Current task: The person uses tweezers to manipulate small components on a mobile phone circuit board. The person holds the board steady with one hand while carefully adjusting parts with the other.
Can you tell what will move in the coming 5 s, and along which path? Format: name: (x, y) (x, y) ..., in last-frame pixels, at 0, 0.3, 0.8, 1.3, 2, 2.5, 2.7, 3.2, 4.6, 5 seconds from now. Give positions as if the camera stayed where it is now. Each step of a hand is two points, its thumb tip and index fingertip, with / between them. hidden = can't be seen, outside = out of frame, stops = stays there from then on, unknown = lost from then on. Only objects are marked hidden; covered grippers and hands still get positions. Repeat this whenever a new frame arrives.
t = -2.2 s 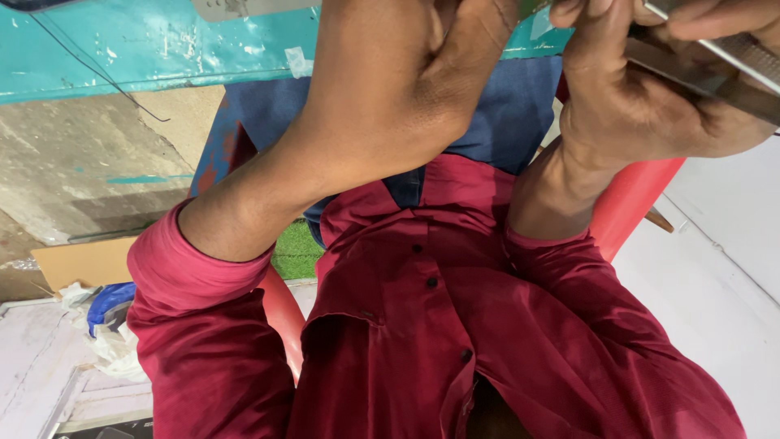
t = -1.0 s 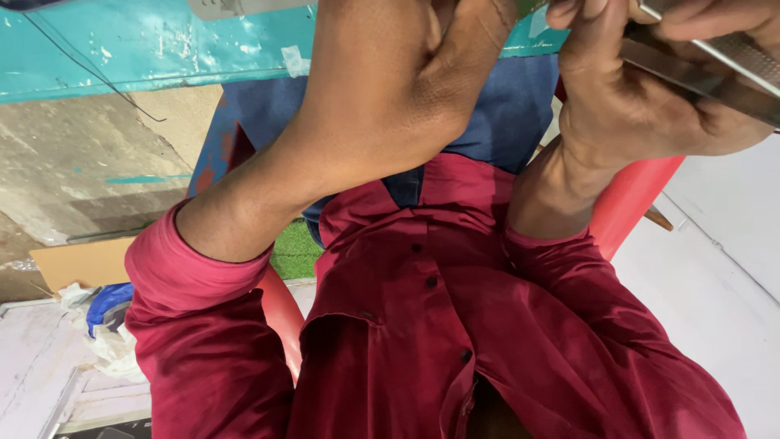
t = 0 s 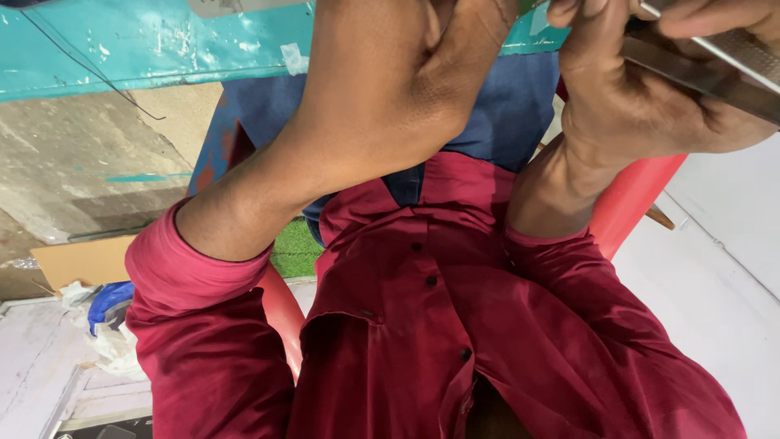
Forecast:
metal tweezers: (738, 49) (750, 41) (729, 57) (670, 93) (659, 96) (659, 96) (658, 93) (660, 95) (677, 89) (672, 90)
phone circuit board with screen: (529, 5) (519, 2) (527, 0) outside outside outside outside outside outside outside
left hand: outside/(476, 34) outside/(466, 38) outside/(467, 35) outside/(480, 19) outside/(484, 23) outside/(475, 28) outside/(481, 30) outside/(475, 28) outside/(482, 11) outside/(480, 17)

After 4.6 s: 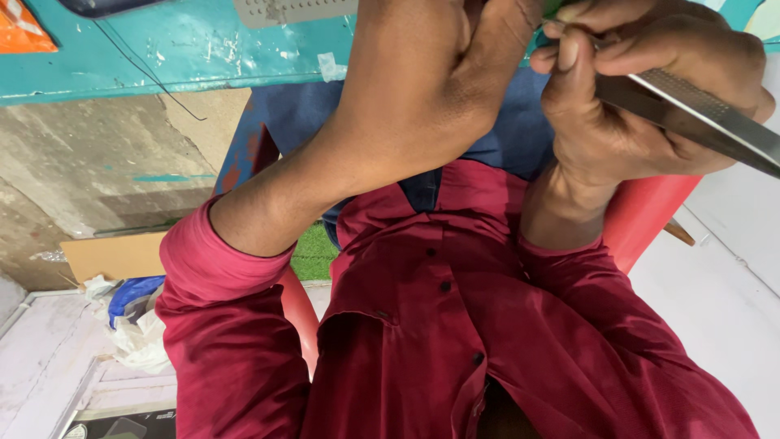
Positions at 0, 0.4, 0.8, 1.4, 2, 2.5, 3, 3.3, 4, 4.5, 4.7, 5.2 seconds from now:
metal tweezers: (689, 107) (683, 108) (682, 106) (685, 105) (680, 109) (676, 103) (674, 108) (680, 107) (678, 109) (615, 280) (614, 289) (620, 288)
phone circuit board with screen: (552, 6) (549, 9) (548, 10) (552, 6) (548, 9) (544, 11) (544, 12) (547, 8) (545, 11) (504, 189) (508, 206) (518, 199)
left hand: outside/(508, 31) outside/(505, 36) outside/(498, 42) outside/(497, 38) outside/(495, 39) outside/(494, 42) outside/(493, 43) outside/(501, 38) outside/(502, 35) (510, 209)/(507, 165) (514, 226)/(511, 187) (523, 219)/(521, 183)
right hand: (568, 25)/(624, 25) (564, 26)/(617, 25) (563, 27)/(615, 27) (563, 23)/(611, 24) (561, 20)/(602, 26) (561, 22)/(601, 26) (550, 32)/(600, 29) (558, 24)/(605, 27) (556, 23)/(596, 28) (531, 241)/(554, 240) (540, 259)/(557, 256) (546, 257)/(561, 255)

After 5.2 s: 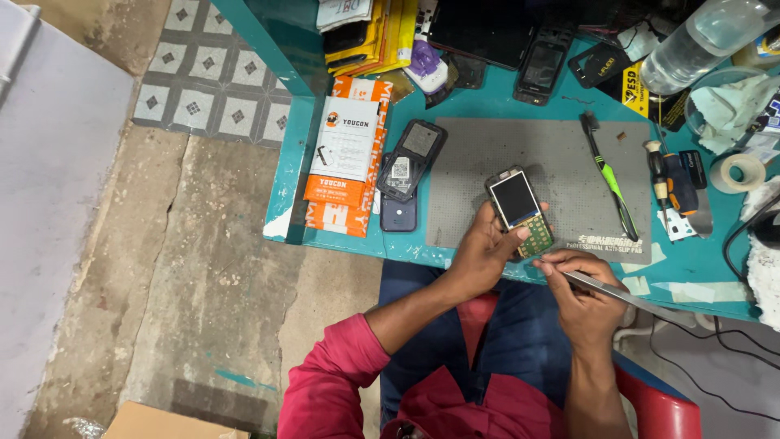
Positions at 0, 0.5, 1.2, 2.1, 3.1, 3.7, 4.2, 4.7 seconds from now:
metal tweezers: (615, 293) (617, 285) (624, 273) (629, 242) (696, 126) (710, 117) (715, 103) (714, 101)
phone circuit board with screen: (520, 212) (522, 204) (523, 189) (506, 141) outside outside outside outside
left hand: (526, 230)/(523, 197) (530, 223)/(528, 193) (529, 210)/(527, 179) (517, 165)/(510, 119) outside/(522, 29) outside/(519, 11) outside/(498, 13) outside/(489, 16)
right hand: (547, 265)/(561, 263) (547, 259)/(560, 257) (548, 247)/(568, 243) (548, 202)/(574, 197) (566, 41)/(633, 52) (568, 17)/(635, 33) (567, 6)/(637, 23) (563, 2)/(633, 24)

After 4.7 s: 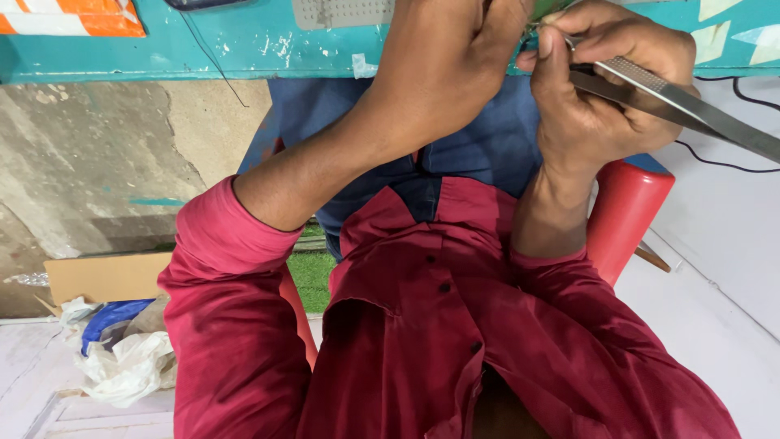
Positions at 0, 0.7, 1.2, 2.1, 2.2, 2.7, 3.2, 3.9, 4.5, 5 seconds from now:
phone circuit board with screen: (547, 7) (548, 9) (542, 15) (538, 20) (538, 21) (540, 23) (539, 25) hidden hidden hidden
left hand: outside/(486, 33) outside/(492, 34) outside/(493, 38) outside/(496, 39) outside/(497, 38) (524, 2)/(497, 40) (523, 6)/(495, 41) stops

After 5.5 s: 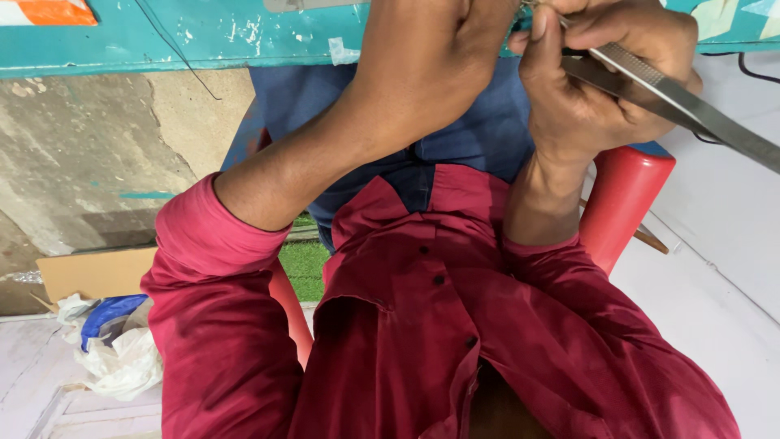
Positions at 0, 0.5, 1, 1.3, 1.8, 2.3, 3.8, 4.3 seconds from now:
metal tweezers: (664, 91) (664, 89) (662, 90) (662, 87) (663, 93) (668, 86) (726, 66) (704, 54)
right hand: outside/(596, 13) outside/(598, 15) outside/(593, 15) outside/(592, 14) outside/(594, 17) outside/(599, 14) outside/(663, 12) outside/(660, 12)

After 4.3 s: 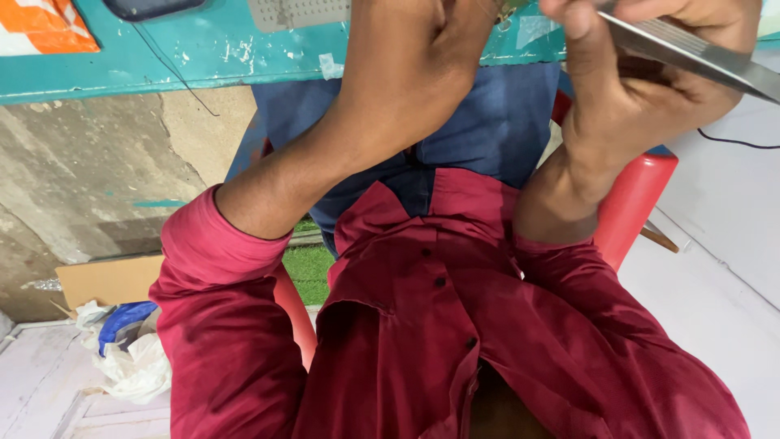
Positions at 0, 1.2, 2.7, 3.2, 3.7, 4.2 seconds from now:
metal tweezers: (689, 54) (666, 67) (678, 75) stops
right hand: (581, 1)/(642, 12) outside/(619, 5) outside/(618, 12) outside/(618, 10) outside/(614, 11) outside/(612, 13)

